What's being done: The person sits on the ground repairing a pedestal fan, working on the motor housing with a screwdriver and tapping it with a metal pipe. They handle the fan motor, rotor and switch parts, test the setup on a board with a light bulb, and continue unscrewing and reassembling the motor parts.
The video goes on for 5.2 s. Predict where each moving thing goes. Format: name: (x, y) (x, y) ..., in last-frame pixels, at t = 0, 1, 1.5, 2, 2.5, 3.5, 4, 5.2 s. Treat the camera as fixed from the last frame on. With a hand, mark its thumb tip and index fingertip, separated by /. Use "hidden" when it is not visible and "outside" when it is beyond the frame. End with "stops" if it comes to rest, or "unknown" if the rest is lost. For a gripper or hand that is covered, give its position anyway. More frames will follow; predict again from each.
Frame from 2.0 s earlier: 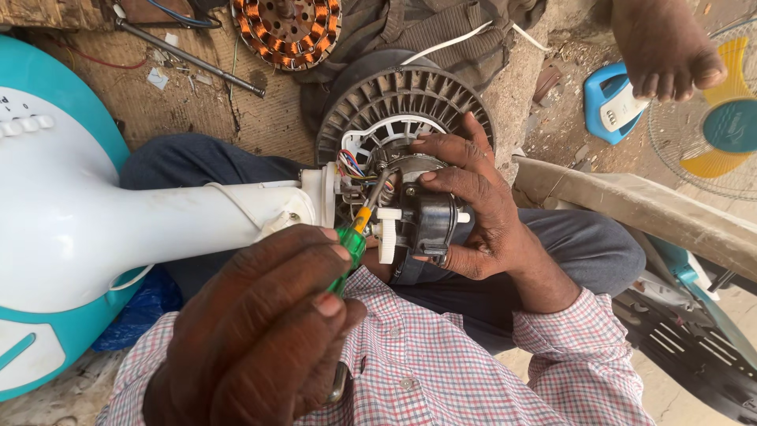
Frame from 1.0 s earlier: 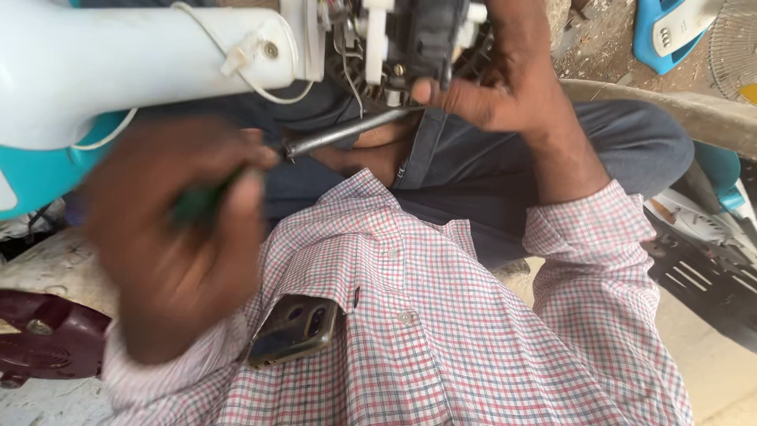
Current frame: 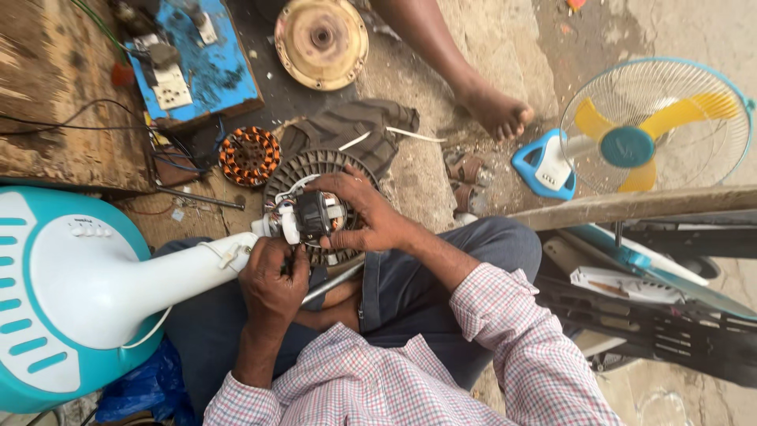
white and teal fan with exposed motor: (189, 272) (191, 270) (187, 272) (185, 274) (183, 274) (189, 277) (177, 281) (172, 283)

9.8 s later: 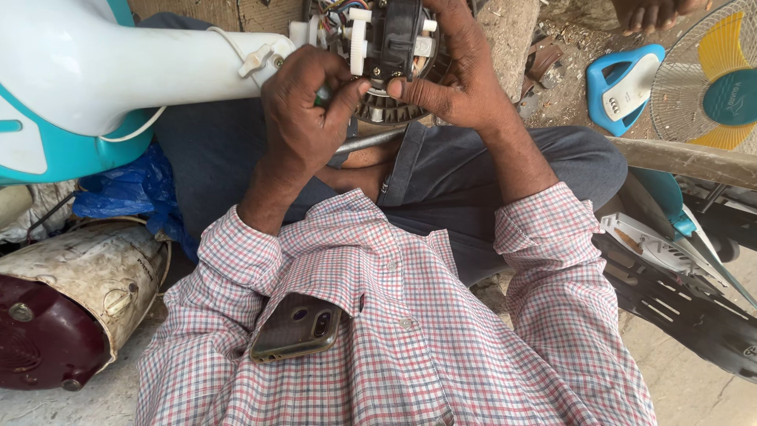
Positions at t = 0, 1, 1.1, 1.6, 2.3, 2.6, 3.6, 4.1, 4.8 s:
green-handled screwdriver: (322, 99) hidden hidden hidden (346, 194) (407, 159) outside outside outside
grey metal pipe: (362, 142) (362, 142) (362, 142) (362, 142) (362, 142) (362, 142) (188, 101) outside outside
white and teal fan with exposed motor: (175, 66) (224, 61) (250, 63) (219, 65) (156, 46) stops
right hand: (392, 96)/(415, 4) (393, 94)/outside (394, 97)/outside (393, 106)/(398, 10) (374, 212)/(376, 152) (401, 182)/(396, 167) outside outside outside

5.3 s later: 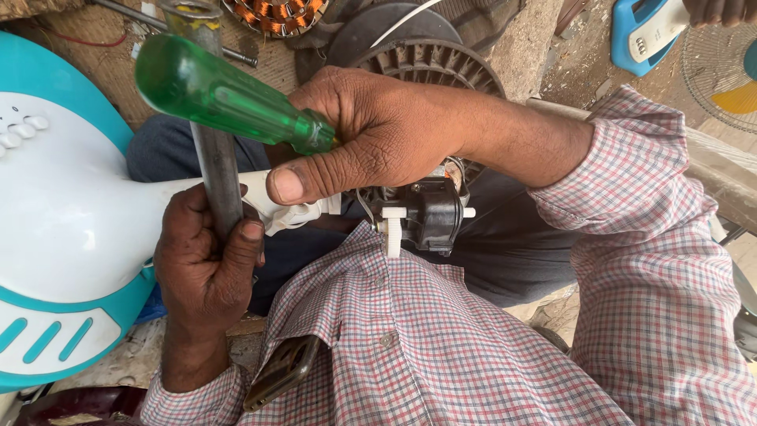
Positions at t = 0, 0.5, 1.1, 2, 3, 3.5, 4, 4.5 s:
green-handled screwdriver: (302, 128) (298, 138) (291, 151) (293, 119) (284, 162) (285, 146) (278, 155) (277, 174)
grey metal pipe: (215, 142) (219, 140) (197, 131) outside (46, 226) (77, 233) (22, 314) (106, 200)
left hand: (254, 222)/(235, 191) (256, 216)/(236, 185) (244, 222)/(222, 191) (145, 282)/(79, 241) (148, 277)/(104, 247) (104, 281)/(52, 263) (60, 299)/(49, 286) (194, 250)/(164, 221)
right hand: (291, 197)/(309, 203) (282, 206)/(303, 204) (275, 219)/(307, 207) (275, 190)/(306, 192) (271, 234)/(265, 218) (279, 207)/(302, 195) (264, 219)/(268, 216) (259, 236)/(295, 233)

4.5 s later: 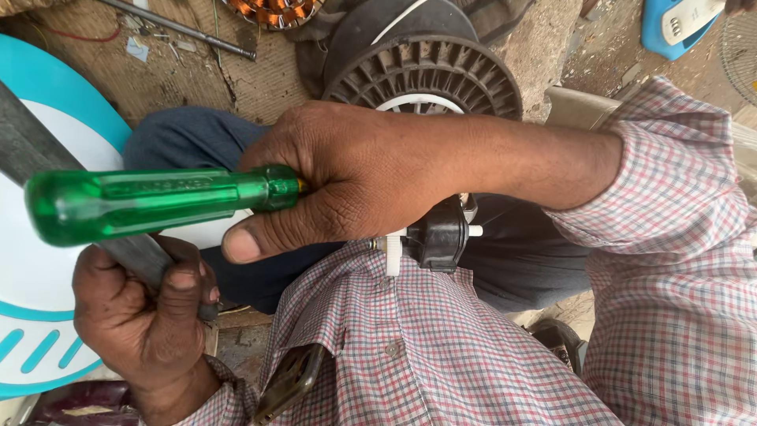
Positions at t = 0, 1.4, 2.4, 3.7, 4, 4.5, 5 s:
green-handled screwdriver: (266, 188) (269, 154) (270, 197) (297, 176) (307, 173) (311, 151) (482, 81)
grey metal pipe: (89, 213) (75, 398) (49, 344) (255, 302) (284, 292) (276, 287) (281, 281)
left hand: (183, 263)/(155, 231) (44, 358)/(70, 359) (98, 336)/(27, 304) (252, 337)/(239, 305) (269, 321)/(261, 290) (267, 314)/(256, 284) (270, 309)/(259, 278)
right hand: (245, 259)/(288, 249) (266, 224)/(285, 211) (279, 247)/(305, 250) (314, 241)/(351, 237) (319, 247)/(344, 234) (313, 234)/(334, 216) (454, 119)/(448, 142)

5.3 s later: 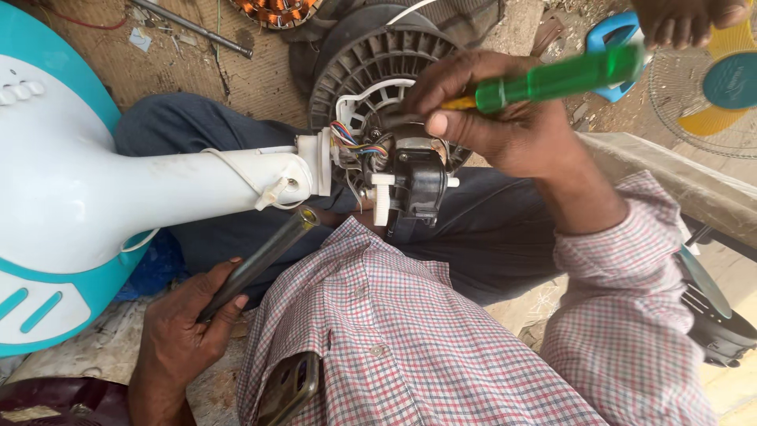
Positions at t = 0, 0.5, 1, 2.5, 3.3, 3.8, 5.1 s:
green-handled screwdriver: (497, 93) (466, 94) (467, 95) (469, 97) (466, 94) (441, 82) (520, 36)
grey metal pipe: (258, 265) (251, 275) (229, 263) (217, 218) (206, 214) (260, 161) (331, 203)
left hand: (245, 296)/(235, 259) (237, 305)/(223, 265) (214, 293)/(194, 252) (196, 266)/(168, 220) (186, 262)/(159, 215) (192, 243)/(193, 161) (302, 235)/(308, 209)
right hand: (423, 120)/(425, 105) (408, 125)/(409, 104) (409, 124)/(411, 104) (412, 128)/(413, 108) (407, 124)/(407, 107) (389, 115)/(392, 98) (457, 75)/(465, 42)

